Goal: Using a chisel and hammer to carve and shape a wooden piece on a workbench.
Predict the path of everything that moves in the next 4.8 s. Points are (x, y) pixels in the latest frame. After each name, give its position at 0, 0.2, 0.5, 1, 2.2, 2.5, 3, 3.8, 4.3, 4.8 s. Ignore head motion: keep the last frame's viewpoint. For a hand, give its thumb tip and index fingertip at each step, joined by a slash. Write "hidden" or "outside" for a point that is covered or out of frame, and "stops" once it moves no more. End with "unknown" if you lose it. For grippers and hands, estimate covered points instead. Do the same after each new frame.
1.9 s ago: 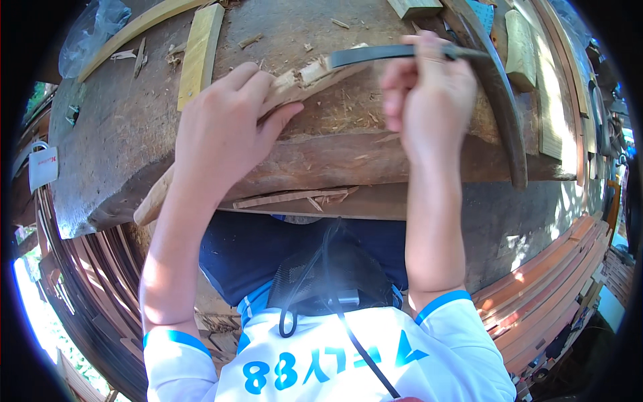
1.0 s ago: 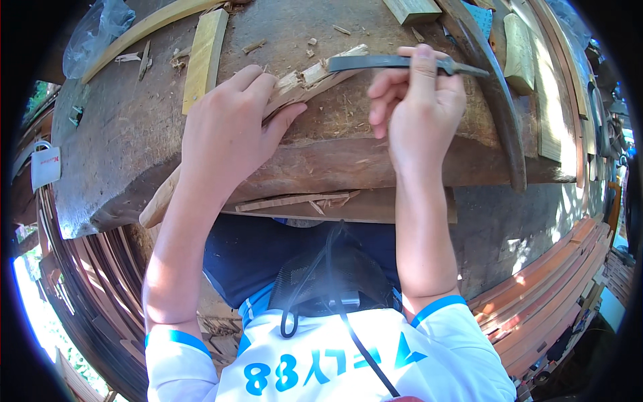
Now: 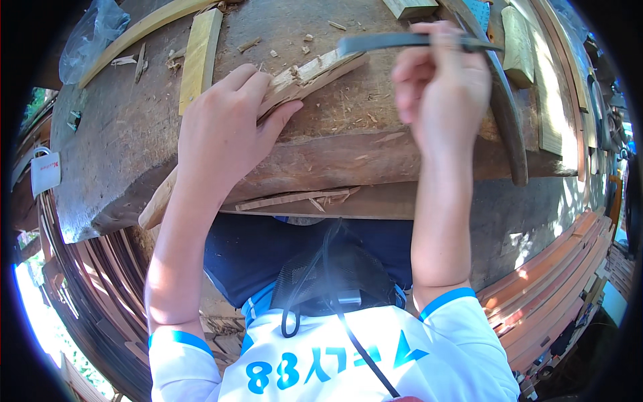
dark metal chisel: (412, 40) (388, 49) (389, 48) (384, 43) (397, 53) (393, 48) (398, 46) (383, 51) (388, 55) (386, 57)
notched, tapered wooden workpiece: (280, 90) (281, 89) (279, 91) (296, 86) (219, 157) (218, 157) (220, 156) (210, 160) stops
long dark wooden mallet stick: (500, 90) (500, 90) (500, 90) (500, 90) (500, 90) (500, 90) (532, 71) (503, 134) (504, 116) (503, 133)
left hand: (295, 104)/(263, 96) (298, 105)/(264, 97) (298, 106)/(263, 99) (301, 101)/(281, 83) (361, 76)/(348, 68) (356, 72)/(345, 66) (358, 72)/(345, 64) (353, 75)/(339, 66) (350, 79)/(339, 64) (351, 81)/(341, 67)
right hand: (453, 29)/(417, 30) (419, 27)/(388, 42) (420, 30)/(389, 38) (399, 25)/(384, 46) (411, 36)/(407, 53) (422, 43)/(420, 57) (508, 68)/(534, 51) (499, 121)/(494, 83) (498, 108)/(500, 77) (507, 119)/(497, 90)

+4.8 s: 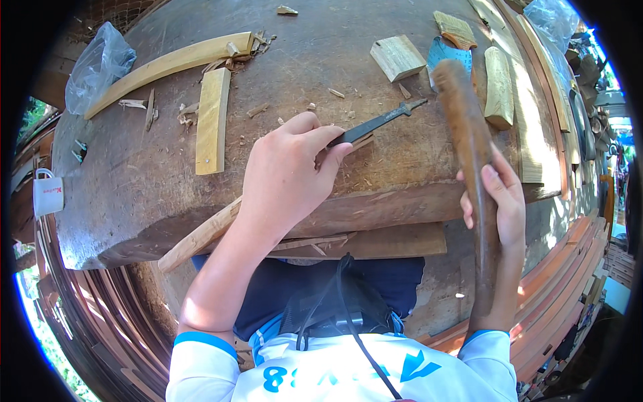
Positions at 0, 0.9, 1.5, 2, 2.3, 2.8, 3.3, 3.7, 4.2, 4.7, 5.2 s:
dark metal chisel: (376, 123) (364, 96) (390, 115) (380, 122) (385, 122) (391, 125) (387, 113) (412, 98) (394, 111) (350, 113) (363, 116)
notched, tapered wooden workpiece: (223, 221) (309, 158) (321, 150) (224, 220) (227, 216) (234, 217) (243, 199) (260, 171) (267, 181) (218, 214) (224, 211)
long dark wooden mallet stick: (479, 181) (469, 133) (443, 84) stops
left hand: (346, 148)/(337, 134) (320, 118)/(318, 114) (342, 163)/(345, 119) (343, 154)/(342, 129) (344, 151)/(344, 131) (350, 153)/(352, 132) (367, 144)/(354, 140) (379, 124)/(369, 120) (375, 130)/(361, 127) (344, 133)/(336, 120) (348, 135)/(344, 119)
right hand: (484, 167)/(476, 136) (467, 122)/(489, 83) (414, 92)/(400, 102) (405, 97)/(390, 113) (406, 96)/(392, 110) (411, 106)/(400, 113) (439, 130)/(460, 96) (435, 117)/(457, 78) (415, 128)/(408, 96) (376, 119)/(377, 102) (376, 120)/(381, 103)

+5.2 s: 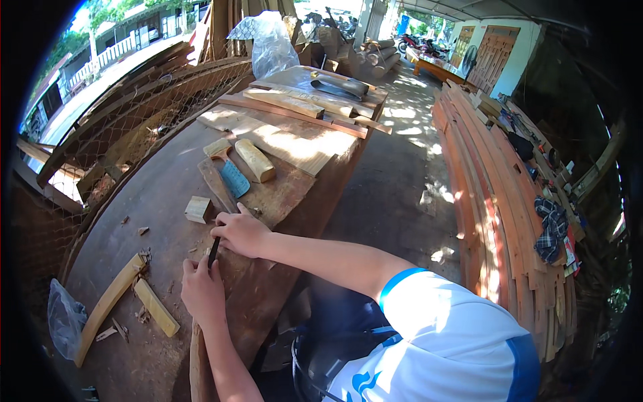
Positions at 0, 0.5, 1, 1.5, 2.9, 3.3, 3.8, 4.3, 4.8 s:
notched, tapered wooden workpiece: (199, 352) (197, 310) (264, 321) (266, 320) (159, 286) stops
wide flat brown plank: (293, 308) (293, 308) (293, 308) (293, 308) (265, 338) (214, 392) (257, 365) (278, 354) (283, 348)
left hand: (213, 263)/(206, 258) (245, 281)/(243, 267) (303, 335)/(288, 309) (304, 325)/(294, 305) (296, 361)/(240, 358) outside outside outside outside
right hand: (223, 245)/(217, 235) (224, 237)/(219, 228) (226, 242)/(221, 234) (225, 241)/(212, 236) (294, 309)/(274, 310) (286, 304)/(272, 301) (295, 259)/(284, 261) (311, 261)/(311, 250) (314, 274)/(311, 263)

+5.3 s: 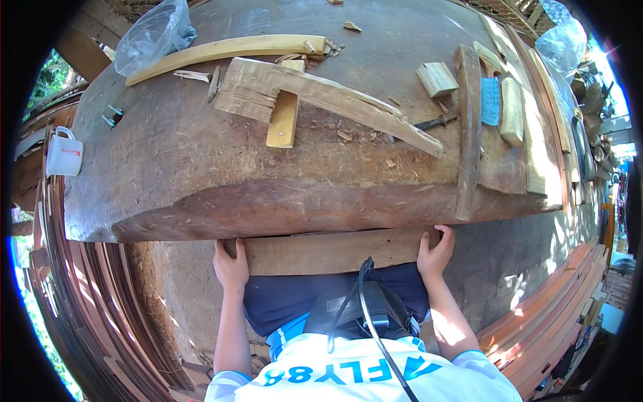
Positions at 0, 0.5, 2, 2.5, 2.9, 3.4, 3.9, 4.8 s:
notched, tapered wooden workpiece: (316, 92) (316, 92) (330, 115) (308, 126) (288, 118) (287, 116) (291, 111) (272, 100)
wide flat brown plank: (334, 252) (335, 256) (317, 247) (325, 251) (322, 256) stops
left hand: (238, 240)/(222, 237) (239, 244)/(224, 238) (351, 133)/(356, 105) (357, 153)/(369, 125) (370, 159)/(378, 134) (344, 147)/(349, 124) (253, 129)/(224, 107) (179, 128)/(202, 122)
right hand: (426, 234)/(437, 227) (426, 238)/(435, 231) (422, 234)/(430, 229) (424, 234)/(432, 228) (429, 238)/(429, 233) (381, 155)/(390, 116) (383, 142)/(389, 102) (387, 130)/(437, 96)

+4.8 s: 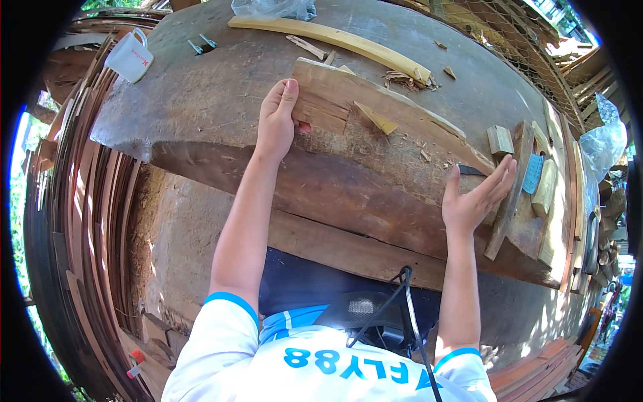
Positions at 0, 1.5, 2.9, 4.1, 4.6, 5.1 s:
notched, tapered wooden workpiece: (377, 100) (429, 96) (428, 96) (429, 95) (414, 90) (405, 69)
left hand: (290, 80)/(308, 87) (381, 104)/(367, 86) (378, 105)/(362, 85) (378, 104)/(364, 85) (360, 96)/(349, 86) (325, 83)/(330, 82)
right hand: (457, 165)/(506, 152) (382, 127)/(415, 105) (396, 128)/(406, 113) (398, 128)/(408, 112) (497, 142)/(506, 132) (532, 186)/(554, 189)

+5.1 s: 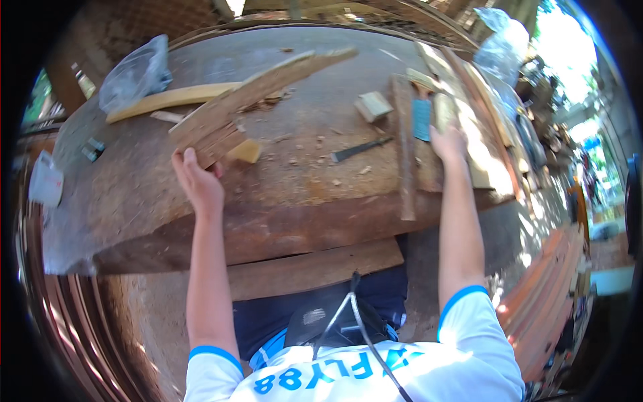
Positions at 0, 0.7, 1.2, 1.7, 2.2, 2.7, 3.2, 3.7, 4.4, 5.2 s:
notched, tapered wooden workpiece: (246, 95) (179, 104) (183, 99) (191, 98) (189, 98) (197, 102) (201, 105) (185, 96) (183, 80) (199, 86)
short yellow rectangular wood slat: (244, 151) (215, 128) (216, 147) (218, 146) (216, 146) (218, 153) (218, 155) (221, 157) (213, 177) (247, 115)
left hand: (184, 149)/(190, 144) (147, 158)/(153, 155) (145, 160)/(154, 153) (147, 161)/(155, 152) (146, 162)/(155, 154) (148, 165)/(152, 151) (146, 168)/(153, 156) (145, 167)/(151, 154) (158, 150)/(166, 139) (164, 146)/(170, 136)
right hand: (431, 125)/(455, 115) (225, 146)/(226, 120) (226, 143)/(218, 139) (231, 137)/(216, 131) (225, 141)/(217, 117) (222, 157)/(217, 122) (222, 164)/(215, 123) (225, 163)/(216, 126) (214, 181)/(204, 151) (248, 116)/(245, 88)

